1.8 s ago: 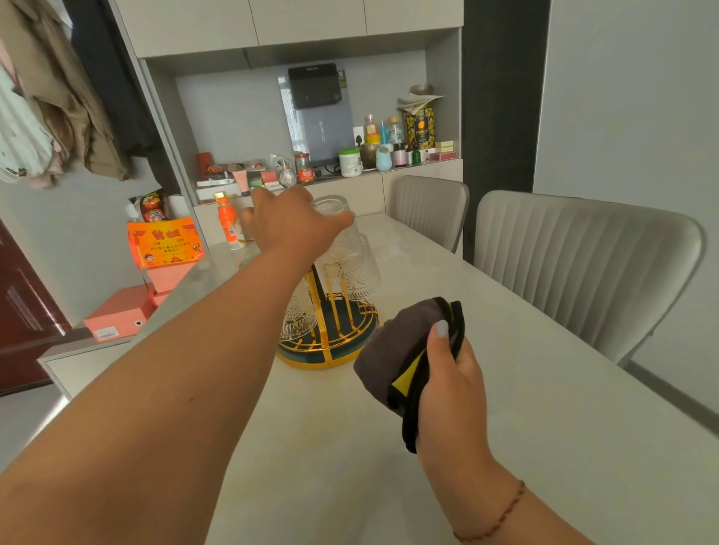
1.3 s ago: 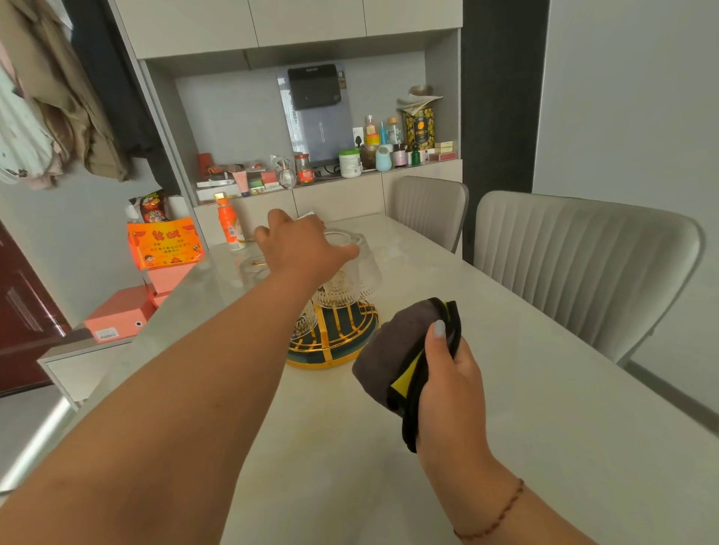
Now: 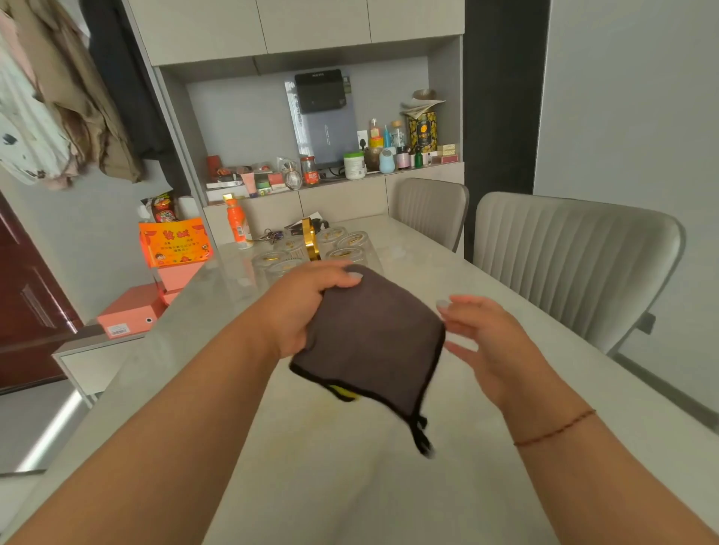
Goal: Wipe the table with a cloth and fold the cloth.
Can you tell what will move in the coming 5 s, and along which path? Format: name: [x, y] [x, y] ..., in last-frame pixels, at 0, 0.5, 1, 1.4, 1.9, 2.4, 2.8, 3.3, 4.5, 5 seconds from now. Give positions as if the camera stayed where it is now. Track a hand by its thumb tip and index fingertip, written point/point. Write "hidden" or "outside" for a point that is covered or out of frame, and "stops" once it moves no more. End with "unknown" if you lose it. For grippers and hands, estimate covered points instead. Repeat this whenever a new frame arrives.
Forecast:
grey and yellow cloth: [371, 340] [466, 360] [459, 354] [439, 337] [424, 343] [357, 382] [336, 373] [285, 405] [286, 526] [345, 517]
left hand: [355, 279]/[373, 278] [391, 314]/[405, 324] [251, 363]/[260, 378] [221, 369]/[231, 392] [237, 365]/[237, 387] [225, 362]/[233, 389] [218, 363]/[234, 388] [209, 363]/[224, 387] [176, 398]/[215, 417] [187, 405]/[215, 420]
right hand: [433, 303]/[438, 296] [480, 310]/[458, 317] [426, 335]/[444, 340] [420, 327]/[415, 315] [396, 347]/[386, 335] [306, 383]/[311, 359] [288, 369]/[299, 348] [234, 424]/[231, 399] [233, 519]/[254, 514] outside/[301, 512]

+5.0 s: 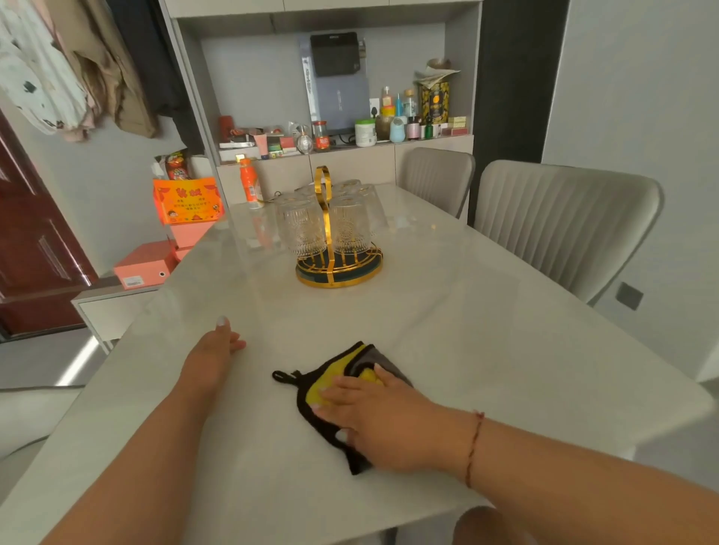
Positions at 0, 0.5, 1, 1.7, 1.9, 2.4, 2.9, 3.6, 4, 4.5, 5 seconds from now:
grey and yellow cloth: [351, 400] [500, 358] [344, 433] [482, 320] [440, 304] [380, 302] [263, 337] [362, 439] [387, 400] [370, 451] [385, 458]
left hand: [219, 318]/[240, 336] [217, 315]/[240, 334] [216, 318]/[238, 339] [270, 351]/[252, 351] [274, 353]/[253, 343] [212, 334]/[214, 339] [193, 327]/[211, 335] [192, 338]/[212, 353] [316, 336]/[322, 341] [369, 424]/[377, 403] [387, 504]/[386, 423]
right hand: [342, 424]/[315, 396] [458, 365]/[468, 348] [334, 479]/[289, 457] [456, 338]/[441, 313] [414, 317]/[405, 296] [346, 316]/[357, 303] [240, 358]/[231, 340] [357, 464]/[318, 442] [366, 427]/[346, 399] [404, 461]/[405, 434] [407, 406]/[408, 408]

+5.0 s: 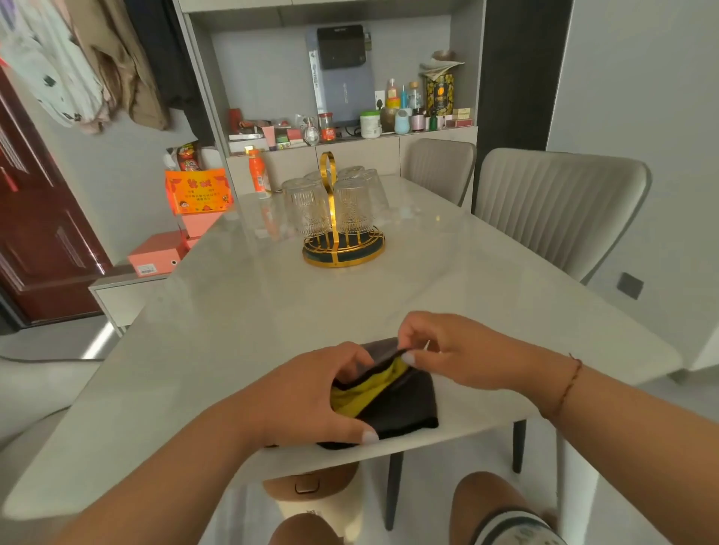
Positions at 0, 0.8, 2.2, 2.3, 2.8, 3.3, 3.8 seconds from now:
grey and yellow cloth: [380, 396] [364, 314] [377, 368] [373, 349] [364, 352] [403, 335] [415, 263]
left hand: [380, 430]/[381, 369] [314, 218]/[318, 217] [334, 374]/[348, 368] [324, 334]/[335, 328] [317, 302]/[324, 307] [398, 340]/[404, 324] [417, 252]/[411, 265]
right hand: [400, 354]/[400, 354] [383, 205]/[392, 209] [420, 363]/[411, 359] [406, 304]/[398, 299] [346, 406]/[340, 347] [392, 390]/[394, 338] [401, 285]/[409, 266]

